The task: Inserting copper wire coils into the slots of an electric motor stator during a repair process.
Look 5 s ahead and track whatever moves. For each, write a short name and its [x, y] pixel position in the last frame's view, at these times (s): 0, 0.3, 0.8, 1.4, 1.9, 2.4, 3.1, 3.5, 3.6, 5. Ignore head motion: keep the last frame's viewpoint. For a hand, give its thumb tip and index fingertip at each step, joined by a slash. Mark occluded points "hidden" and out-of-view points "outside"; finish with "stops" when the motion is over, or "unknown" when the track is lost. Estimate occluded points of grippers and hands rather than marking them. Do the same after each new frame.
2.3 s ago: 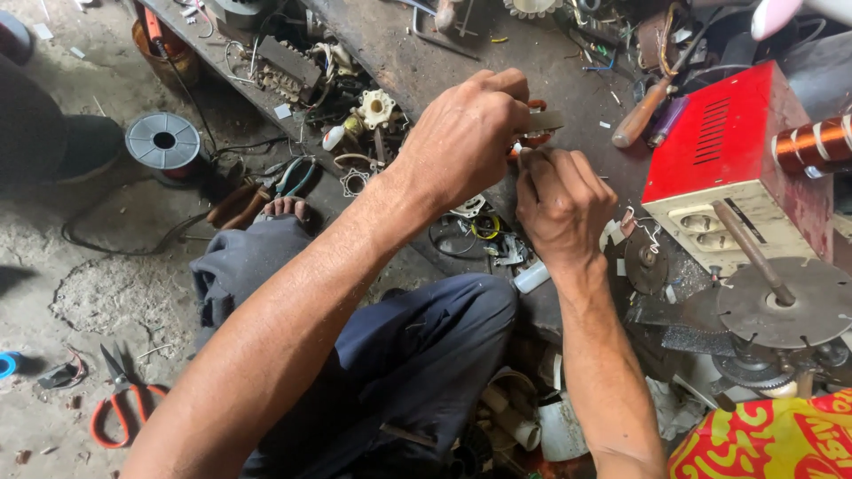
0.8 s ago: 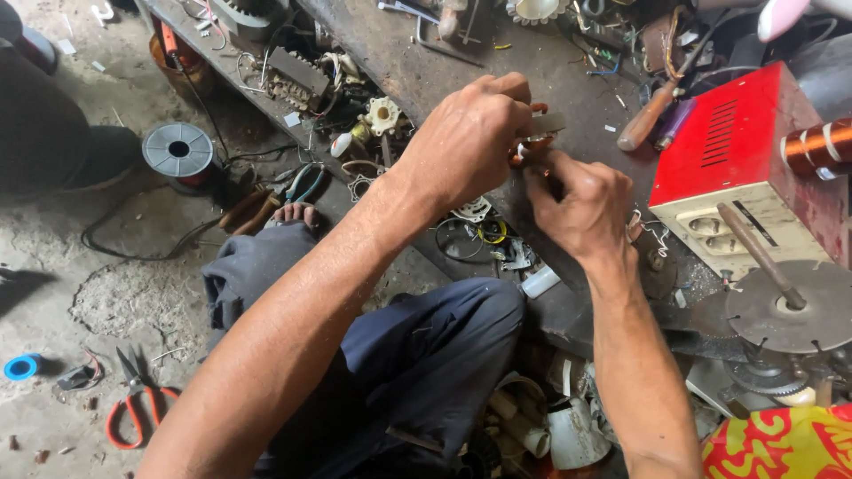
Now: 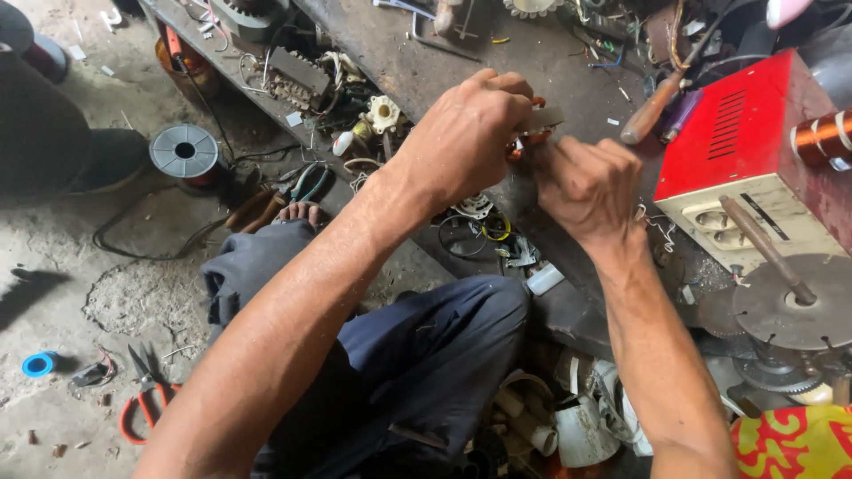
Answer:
motor stator with copper windings: [537, 122] [536, 121] [545, 114] [520, 130] [517, 110] [516, 107] [515, 106] [514, 114] [514, 111] [531, 156]
left hand: [510, 144]/[528, 126] [500, 135]/[528, 119] [501, 157]/[552, 126] [485, 130]/[551, 89] [488, 145]/[512, 128] [490, 150]/[504, 140] [486, 144]/[497, 136] [489, 144]/[498, 134] [490, 143]/[497, 134] [513, 175]/[550, 134]
right hand: [542, 148]/[539, 155] [541, 134]/[544, 155] [555, 161]/[559, 154] [495, 159]/[515, 137] [492, 145]/[512, 141] [504, 158]/[516, 151] [504, 154]/[515, 153] [502, 153]/[515, 137] [501, 157]/[513, 134] [585, 209]/[594, 196]

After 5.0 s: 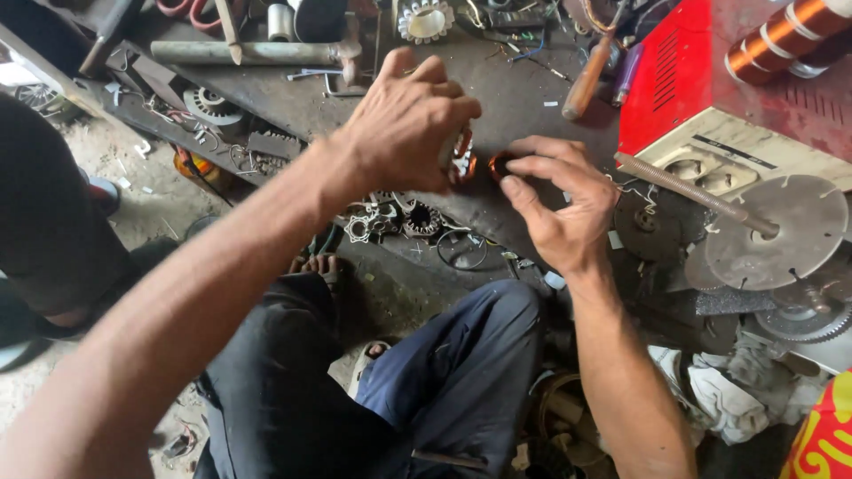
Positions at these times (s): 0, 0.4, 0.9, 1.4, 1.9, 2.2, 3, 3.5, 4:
motor stator with copper windings: [458, 152] [452, 171] [458, 181] [453, 173] [456, 168] [455, 169] [457, 177] [450, 167] [446, 167]
left hand: [448, 174]/[467, 126] [449, 210]/[460, 137] [418, 199]/[464, 156] [428, 199]/[448, 177] [430, 195]/[453, 178] [430, 196]/[452, 181] [437, 203]/[435, 194] [452, 243]/[430, 135] [438, 181]/[443, 147]
right hand: [504, 188]/[507, 173] [469, 185]/[472, 174] [424, 201]/[435, 172] [442, 205]/[454, 199] [442, 205]/[457, 194] [441, 199]/[459, 195] [448, 204]/[453, 197] [473, 189]/[477, 172] [498, 196]/[508, 170]

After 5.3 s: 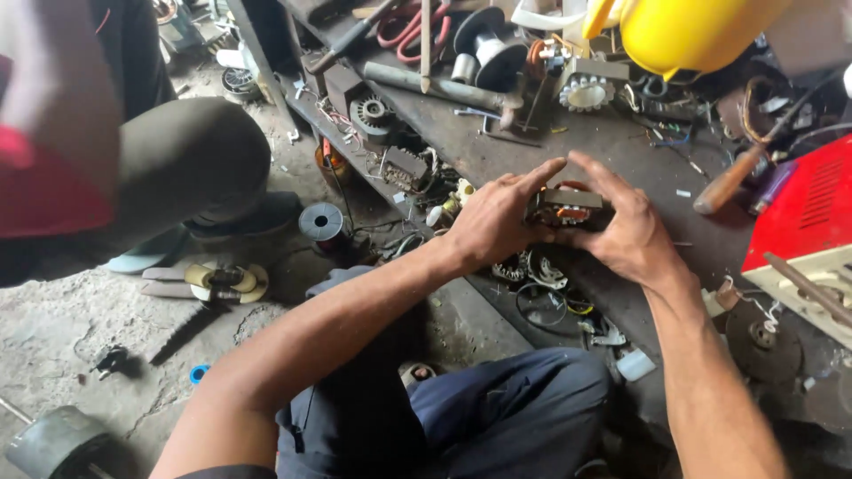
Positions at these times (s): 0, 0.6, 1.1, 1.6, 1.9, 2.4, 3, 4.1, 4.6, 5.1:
motor stator with copper windings: [568, 204] [569, 195] [563, 207] [572, 217] [581, 216] [574, 218] [582, 208] stops
small copper wire coil: [637, 250] [637, 250] [637, 250] [637, 250] [637, 250] [618, 270] [605, 287] [605, 278] [597, 280] [588, 283]
short orange tie wire: hidden hidden hidden hidden hidden hidden hidden [619, 269] [595, 275] [600, 269]
left hand: [549, 241]/[564, 157] [542, 236]/[558, 150] [536, 239]/[548, 177] [558, 203]/[566, 136] [572, 205]/[581, 151] [621, 213]/[600, 176] [573, 300]/[627, 236] [595, 269]/[600, 270] [586, 275]/[580, 288] [584, 269]/[575, 295]
right hand: [546, 244]/[561, 153] [549, 235]/[566, 163] [551, 241]/[570, 189] [683, 237]/[699, 197] [642, 250]/[650, 238] [618, 289]/[635, 258] [602, 306]/[626, 271] [605, 294]/[620, 254] [598, 272]/[603, 271] [626, 268]/[628, 269]

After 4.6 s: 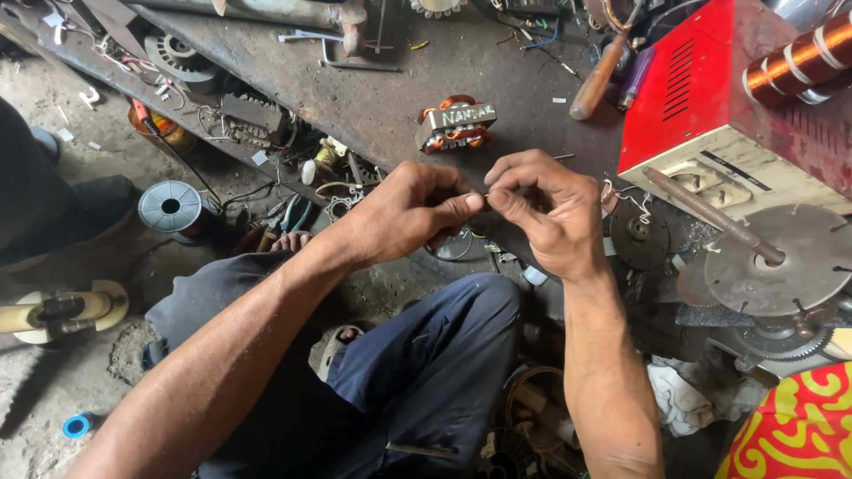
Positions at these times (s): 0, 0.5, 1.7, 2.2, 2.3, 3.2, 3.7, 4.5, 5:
small copper wire coil: [485, 205] [477, 210] [471, 187] [475, 197] [477, 210] [476, 199] [475, 192] [472, 202] [471, 207]
short orange tie wire: [485, 197] [486, 190] [490, 168] [486, 180] [483, 196] [480, 175] [479, 162] hidden hidden
left hand: [475, 200]/[473, 215] [471, 195]/[468, 226] [464, 181]/[462, 211] [471, 201]/[459, 231] [469, 217]/[465, 240] [461, 202]/[461, 224] [472, 207]/[474, 220] [456, 220]/[469, 215] [467, 220]/[470, 179]
right hand: [487, 192]/[492, 190] [512, 182]/[515, 183] [516, 173]/[512, 171] [491, 178]/[494, 172] [482, 189]/[487, 184] [475, 194]/[479, 198] [487, 159]/[488, 166] [482, 188]/[470, 173] [586, 152]/[590, 144]

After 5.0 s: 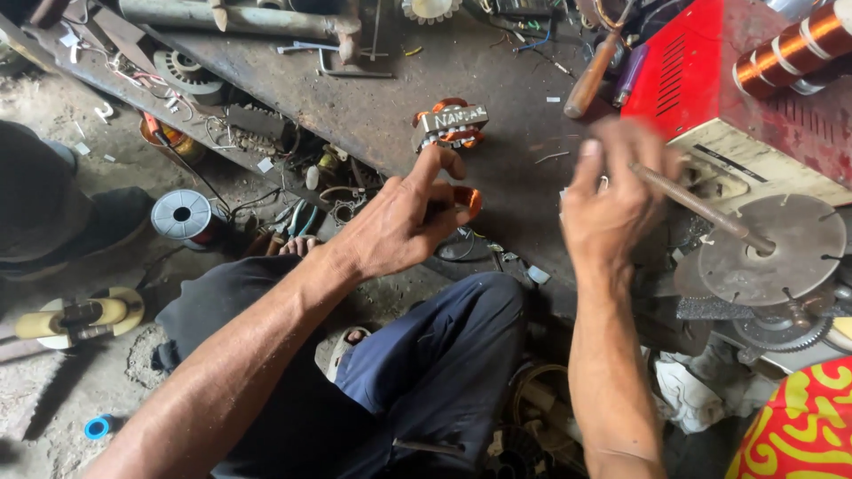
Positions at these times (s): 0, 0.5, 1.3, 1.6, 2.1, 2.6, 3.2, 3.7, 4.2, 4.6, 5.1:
small copper wire coil: [465, 202] [465, 211] [464, 216] [463, 224] [470, 233] [473, 233] [462, 236] [462, 232] [465, 229] [485, 227] [490, 240]
left hand: [461, 215]/[462, 174] [473, 226]/[473, 181] [413, 245]/[425, 230] [423, 249]/[453, 235] [457, 218]/[462, 239] [462, 221]/[468, 237] [466, 214]/[453, 234] [442, 231]/[439, 213] [451, 231]/[443, 227] [469, 271]/[479, 243] [486, 257]/[495, 244]
right hand: [578, 143]/[582, 135] [464, 232]/[476, 220] [464, 234]/[469, 237] [460, 242]/[466, 237] [476, 252]/[478, 244] [458, 247]/[470, 239] [464, 254]/[474, 245] [476, 243]/[480, 243] [472, 246]/[476, 242] [486, 245]/[490, 237] [485, 258]/[489, 255]

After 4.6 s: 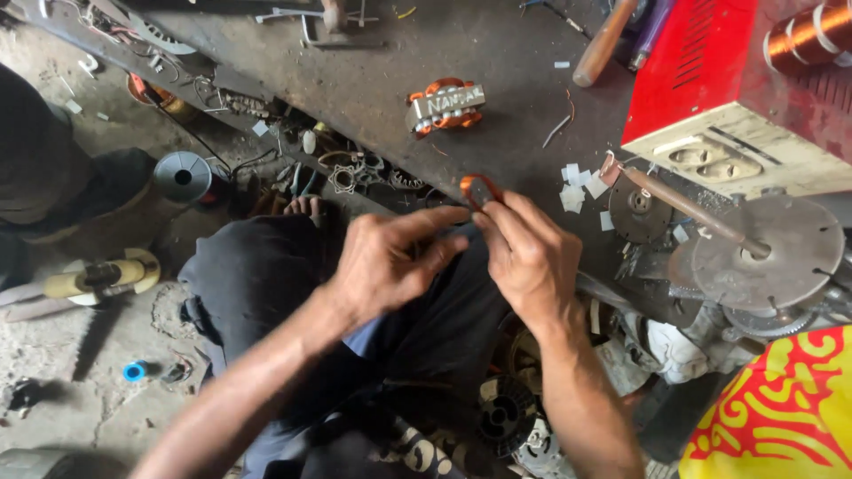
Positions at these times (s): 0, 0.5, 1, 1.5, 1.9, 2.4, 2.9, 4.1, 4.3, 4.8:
motor stator with copper windings: [446, 106] [446, 106] [446, 106] [446, 106] [446, 106] [446, 106] hidden [450, 129] [446, 128] [431, 131]
small copper wire coil: [478, 193] [483, 208] [474, 214] [440, 200] [437, 183] [443, 167] [466, 151] [467, 142] [463, 141] [449, 145]
left hand: [457, 245]/[469, 213] [479, 227]/[490, 210] [434, 181]/[462, 208] [419, 170]/[434, 200] [422, 150]/[427, 188] [436, 143]/[415, 147] [511, 83]/[472, 116] [415, 130]/[457, 132] [411, 131]/[450, 128] [397, 133]/[435, 121]
right hand: [478, 213]/[483, 204] [476, 229]/[481, 225] [473, 236]/[484, 228] [443, 209]/[454, 207] [447, 187]/[448, 193] [443, 180]/[450, 180] [463, 169]/[463, 157] [460, 169]/[467, 165] [458, 168]/[463, 153] [444, 165]/[447, 148]

